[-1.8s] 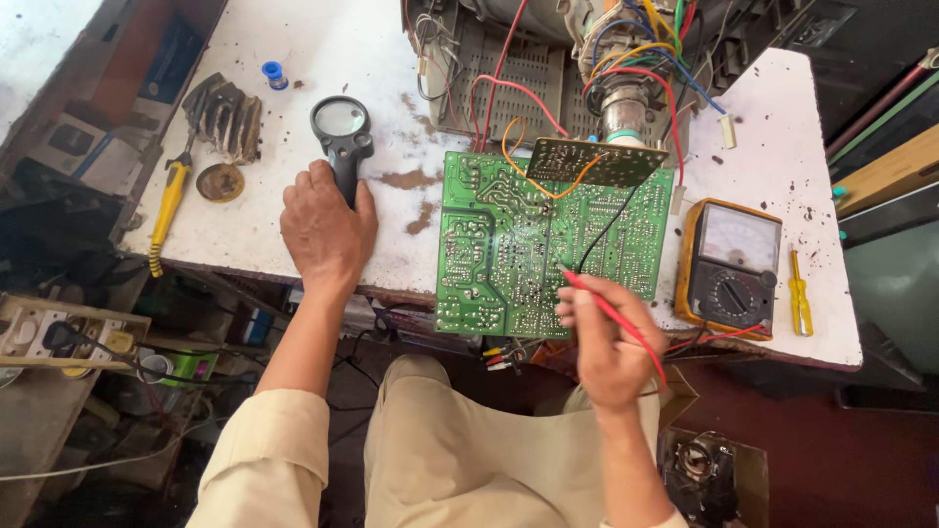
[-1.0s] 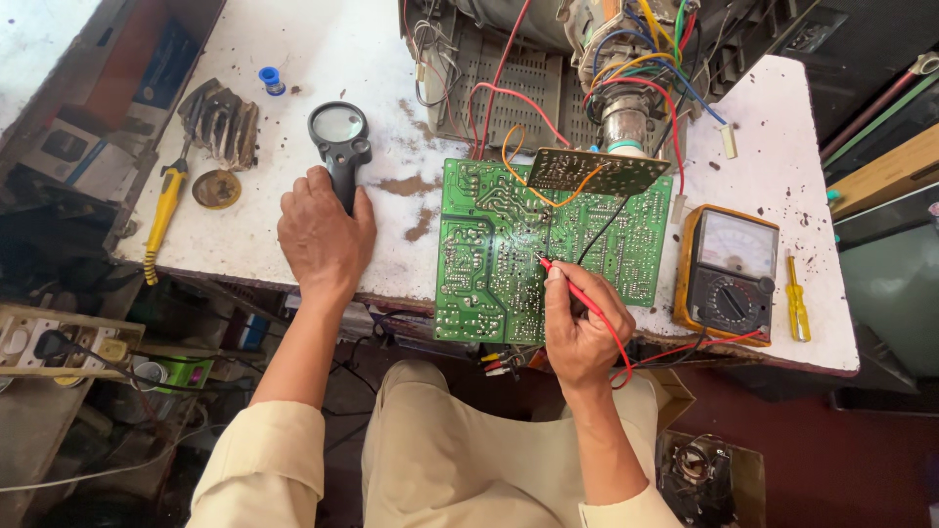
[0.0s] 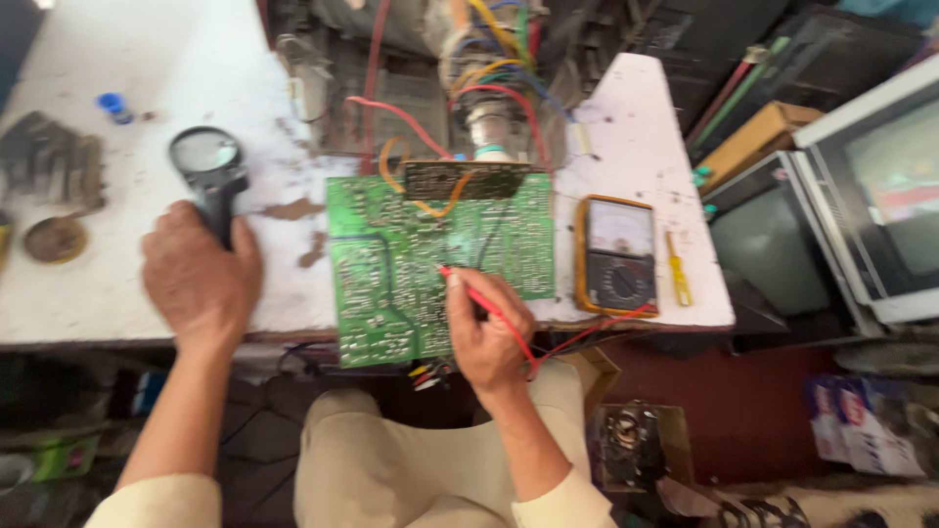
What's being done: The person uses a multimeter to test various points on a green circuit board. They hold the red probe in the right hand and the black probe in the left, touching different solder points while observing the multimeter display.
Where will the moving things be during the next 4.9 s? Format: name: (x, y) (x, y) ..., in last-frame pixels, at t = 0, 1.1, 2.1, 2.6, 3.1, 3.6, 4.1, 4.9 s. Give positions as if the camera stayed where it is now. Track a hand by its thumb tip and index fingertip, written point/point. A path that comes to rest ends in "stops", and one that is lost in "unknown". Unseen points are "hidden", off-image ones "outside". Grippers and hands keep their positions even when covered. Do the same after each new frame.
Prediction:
red multimeter probe: (477, 296) (478, 273) (475, 268) (477, 267) (488, 265) (478, 260) (476, 256) (465, 261)
left hand: (241, 223)/(194, 224) (248, 204)/(207, 198) (247, 200)/(202, 191) (250, 199)/(205, 191) (261, 196)/(216, 188) (251, 195)/(206, 187) (255, 193)/(210, 186) (252, 200)/(208, 194)
right hand: (454, 280)/(454, 271) (460, 256)/(461, 249) (455, 251)/(456, 245) (458, 251)/(458, 245) (470, 249)/(471, 242) (457, 244)/(459, 236) (456, 241)/(459, 233) (443, 250)/(448, 233)

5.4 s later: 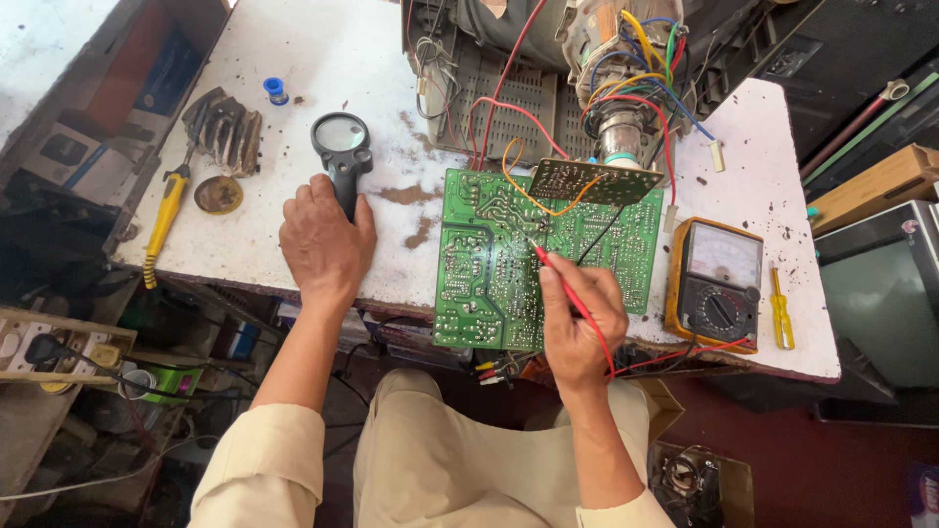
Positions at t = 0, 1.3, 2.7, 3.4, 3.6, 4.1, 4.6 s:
red multimeter probe: (565, 285) (565, 316) (558, 331) (751, 335) (744, 334) (757, 353) (575, 326)
black multimeter selector dial: (719, 311) (719, 311) (719, 311) (716, 334) (719, 330) stops
left hand: (362, 201)/(326, 190) (350, 209)/(315, 200) (342, 224)/(308, 222) (347, 220)/(312, 217) (348, 219)/(313, 217) (354, 216)/(319, 207) (355, 215)/(319, 205)
right hand: (546, 272)/(555, 256) (546, 298)/(549, 287) (540, 310)/(544, 300) (712, 322)/(725, 317) (713, 322)/(723, 317) (750, 327)/(739, 318) (557, 309)/(558, 299)

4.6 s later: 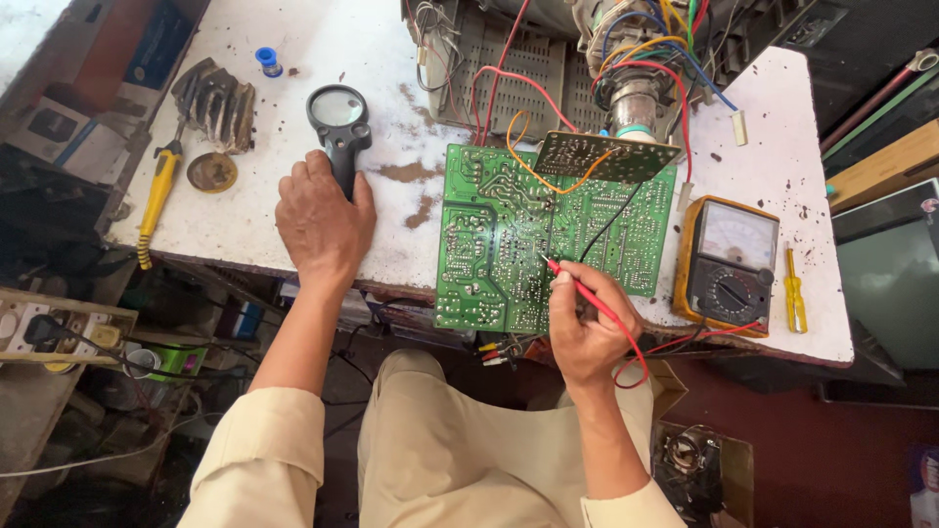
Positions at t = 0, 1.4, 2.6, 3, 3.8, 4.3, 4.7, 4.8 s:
right hand: (567, 274)/(568, 263) (558, 264)/(560, 256) (556, 261)/(561, 250) stops

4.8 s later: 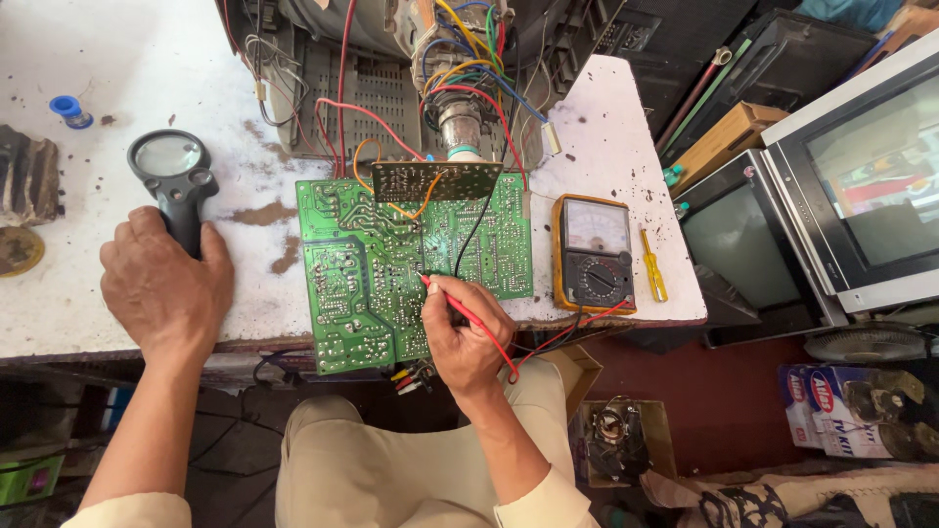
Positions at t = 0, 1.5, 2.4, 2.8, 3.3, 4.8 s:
red multimeter probe: (455, 304) (470, 298) (474, 301) (505, 325) (527, 367) (620, 266)
right hand: (434, 287)/(436, 276) (452, 283)/(451, 272) (456, 286)/(456, 277) (486, 314)/(487, 299) (514, 342)/(513, 323) (593, 273)/(604, 272)

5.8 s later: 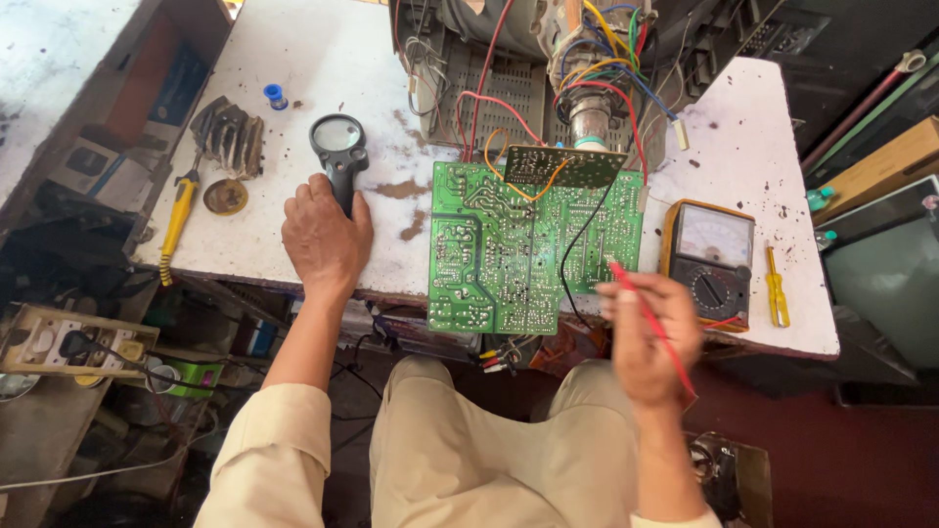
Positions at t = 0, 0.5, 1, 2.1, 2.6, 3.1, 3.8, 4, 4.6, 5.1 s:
red multimeter probe: (644, 308) (571, 268) (575, 268) (574, 267) (577, 260) (577, 259) (579, 261) (584, 271) (582, 339) (566, 355)
right hand: (629, 292)/(633, 278) (561, 250)/(567, 246) (563, 248)/(568, 245) (563, 250)/(568, 245) (563, 244)/(569, 236) (564, 241)/(569, 235) (570, 243)/(575, 238) (572, 254)/(577, 245) (568, 327)/(574, 319) (553, 342)/(558, 331)

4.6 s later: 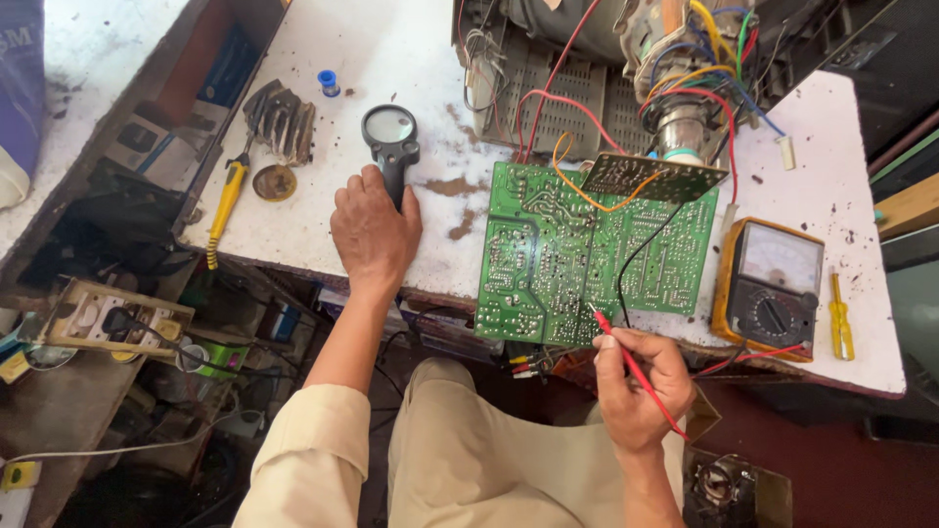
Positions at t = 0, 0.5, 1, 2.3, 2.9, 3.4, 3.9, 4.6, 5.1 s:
red multimeter probe: (627, 355) (608, 369) (615, 356) (830, 341) (802, 304) (805, 302) (707, 358) (618, 290) (610, 287)
right hand: (611, 341)/(619, 333) (594, 355)/(601, 344) (602, 345)/(609, 331) (775, 321)/(798, 312) (766, 306)/(781, 318) (767, 308)/(779, 321) (685, 336)/(695, 322) (603, 278)/(602, 268) (591, 276)/(591, 265)

